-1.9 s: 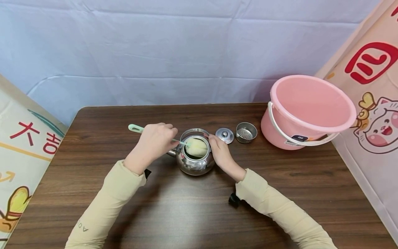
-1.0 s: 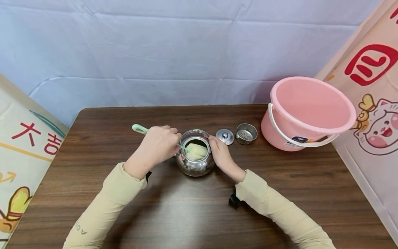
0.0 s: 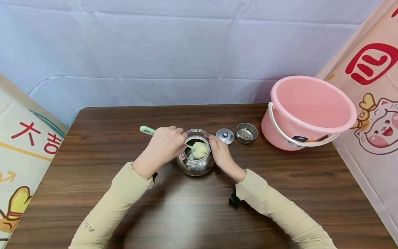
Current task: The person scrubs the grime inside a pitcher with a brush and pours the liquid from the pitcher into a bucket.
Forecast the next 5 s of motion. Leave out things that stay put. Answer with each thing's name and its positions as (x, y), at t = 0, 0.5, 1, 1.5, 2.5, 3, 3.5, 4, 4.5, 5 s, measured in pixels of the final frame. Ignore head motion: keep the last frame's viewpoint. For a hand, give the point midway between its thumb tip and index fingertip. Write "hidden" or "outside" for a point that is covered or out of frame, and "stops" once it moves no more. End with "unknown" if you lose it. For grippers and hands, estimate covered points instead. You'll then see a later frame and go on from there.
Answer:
green-handled yellow sponge brush: (193, 148) (192, 145) (188, 145) (187, 148) (194, 149) (191, 145) (188, 145) (185, 145) stops
left hand: (186, 143) (183, 141) (179, 141) (179, 144) (186, 144) (182, 142) (179, 141) (176, 140) (172, 140) (170, 140)

